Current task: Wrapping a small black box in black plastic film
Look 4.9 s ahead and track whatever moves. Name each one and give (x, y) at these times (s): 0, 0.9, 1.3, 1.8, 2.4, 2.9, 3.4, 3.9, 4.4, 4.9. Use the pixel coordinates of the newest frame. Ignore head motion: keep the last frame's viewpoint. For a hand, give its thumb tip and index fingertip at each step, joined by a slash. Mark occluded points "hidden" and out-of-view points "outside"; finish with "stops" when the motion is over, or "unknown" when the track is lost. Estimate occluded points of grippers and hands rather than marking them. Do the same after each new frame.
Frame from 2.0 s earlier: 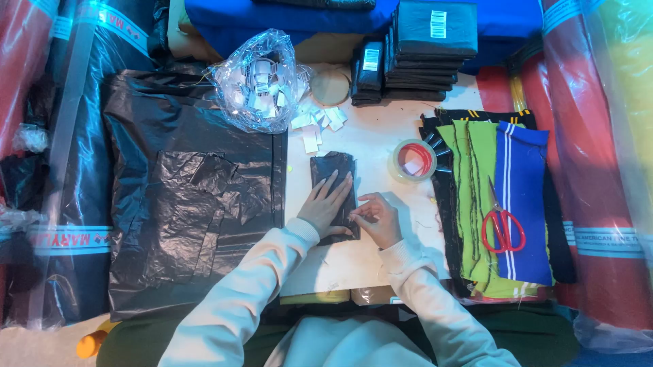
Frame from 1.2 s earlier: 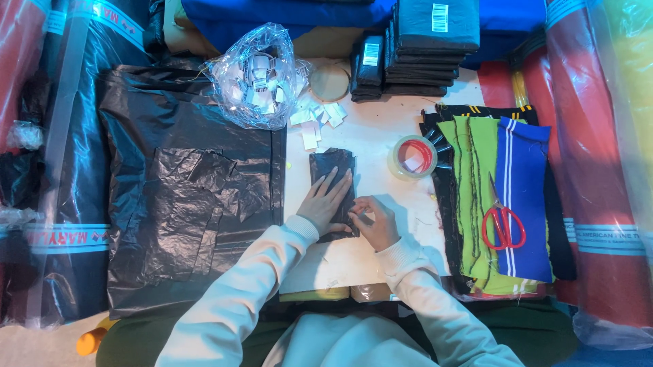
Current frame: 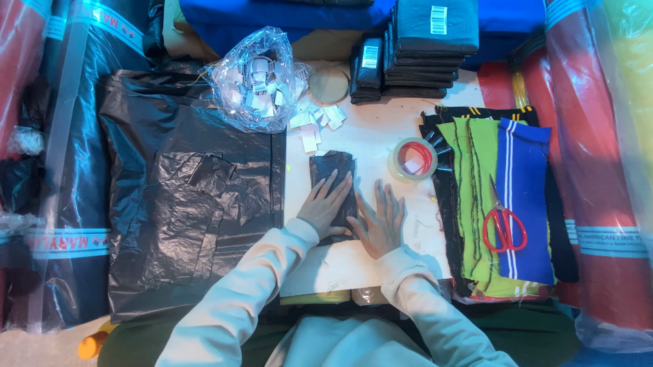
small box wrapped in black plastic film: (334, 196) (333, 197) (334, 200) (349, 208) stops
left hand: (347, 230)/(352, 181) (346, 231)/(351, 181) (336, 195)/(334, 177) (326, 207)/(318, 199) (339, 209)/(324, 179) (328, 204)/(328, 178) (326, 206)/(322, 179) (334, 215)/(320, 186) (335, 217)/(320, 188) (322, 209)/(324, 185)
right hand: (348, 218)/(355, 193) (349, 248)/(344, 227) (354, 246)/(348, 230) (368, 221)/(387, 192) (348, 220)/(377, 188) (351, 218)/(376, 187) (344, 232)/(376, 199) (349, 221)/(378, 189) (350, 220)/(375, 187) (364, 253)/(368, 234)

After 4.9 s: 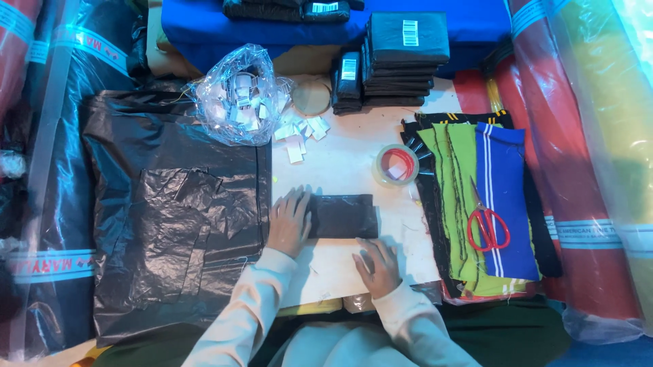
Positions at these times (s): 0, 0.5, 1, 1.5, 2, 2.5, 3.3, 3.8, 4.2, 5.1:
small box wrapped in black plastic film: (336, 216) (338, 225) stops
left hand: (309, 216)/(310, 193) (325, 238)/(313, 234) (343, 211)/(343, 200) (339, 206)/(339, 198) (341, 200)/(338, 197) (350, 190)/(344, 192) (342, 194)/(338, 194) (339, 191)/(335, 190) (339, 191)/(331, 186) (324, 200)/(322, 196)
right hand: (352, 258)/(355, 239) (352, 222)/(355, 204) (351, 204)/(353, 198) (352, 196)/(359, 192) (351, 200)/(350, 198) (351, 202)/(354, 201) (349, 201)/(353, 202) (351, 202)/(360, 203) (349, 201)/(347, 197) (345, 200)/(342, 199)

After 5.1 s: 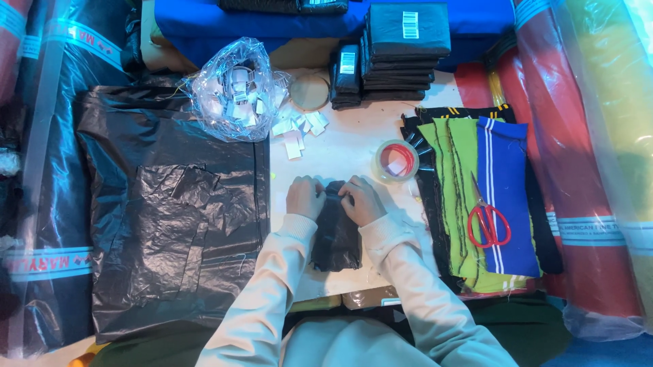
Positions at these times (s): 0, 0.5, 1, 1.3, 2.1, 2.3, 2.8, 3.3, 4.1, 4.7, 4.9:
small box wrapped in black plastic film: (336, 225) (336, 225) (337, 226) (337, 226) (338, 230) (337, 230) (338, 232) (338, 232) (340, 235) (361, 230) (363, 231)
left hand: (323, 197)/(322, 194) (329, 202)/(328, 197) (326, 207)/(326, 200) (325, 202)/(326, 198) (328, 192)/(328, 187) (329, 194)/(332, 181) (330, 200)/(331, 196) (330, 204)/(332, 201) (327, 220)/(334, 207) (342, 242)/(343, 216) (342, 245)/(344, 217)
right hand: (344, 198)/(341, 196) (339, 201)/(339, 195) (339, 199)/(334, 196) (342, 188)/(338, 182) (347, 192)/(347, 190) (347, 191)/(346, 190) (347, 192)/(346, 194) (350, 209)/(343, 203) (351, 217)/(341, 210) (354, 211)/(344, 218) (355, 210)/(344, 204)

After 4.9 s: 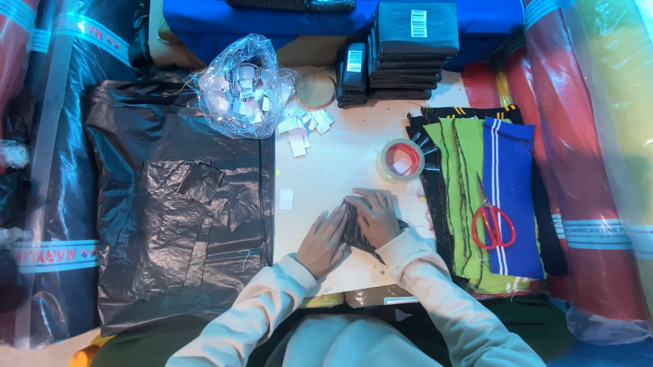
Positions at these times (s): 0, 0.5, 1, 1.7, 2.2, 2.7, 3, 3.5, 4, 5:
small box wrapped in black plastic film: (366, 229) (368, 225) (350, 206) (349, 204) (350, 202) (351, 203) (353, 206) (353, 205) (353, 205) (343, 189)
left hand: (345, 243)/(348, 215) (345, 243)/(345, 212) (336, 243)/(327, 212) (332, 246)/(328, 214) (333, 243)/(331, 212) (322, 230)/(330, 216) (312, 217)/(315, 212) (309, 202)/(308, 200) (312, 192)/(310, 184) (335, 220)/(327, 217)
right hand: (358, 208)/(347, 202) (360, 253)/(392, 220) (352, 219)/(367, 185) (348, 215)/(364, 181) (348, 212)/(363, 180) (337, 219)/(341, 201) (321, 216)/(332, 212) (324, 213)/(333, 212) (325, 211)/(332, 210) (343, 217)/(354, 214)

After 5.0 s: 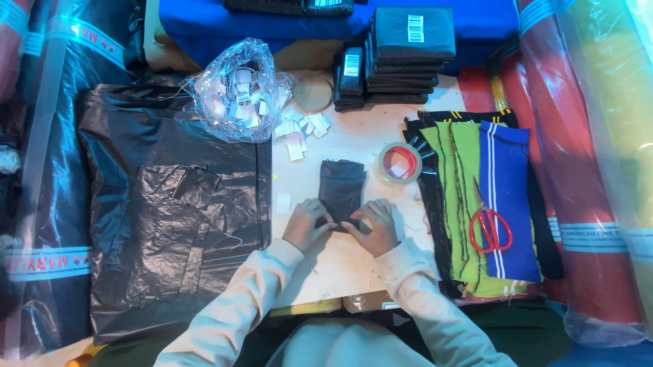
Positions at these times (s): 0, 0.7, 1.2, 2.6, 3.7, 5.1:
small strip of adhesive tape: hidden hidden hidden hidden (420, 137) (352, 224)
left hand: (334, 225)/(326, 222) (334, 220)/(329, 222) (351, 262)/(350, 243) (354, 250)/(349, 226) stops
right hand: (343, 223)/(353, 219) (347, 226)/(352, 224) (348, 221)/(356, 214) (343, 201)/(346, 201) (421, 132)/(425, 127) (363, 219)/(358, 215)

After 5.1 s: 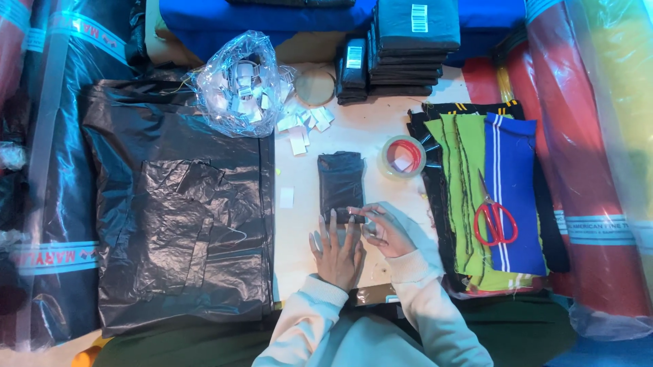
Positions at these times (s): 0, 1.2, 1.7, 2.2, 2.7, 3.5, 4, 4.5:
right hand: (367, 212)/(362, 208) (362, 215)/(356, 211) (359, 216)/(354, 211) (362, 213)/(355, 211) (361, 213)/(355, 211) (360, 216)/(355, 211) (362, 212)/(360, 200) (350, 227)/(341, 210)

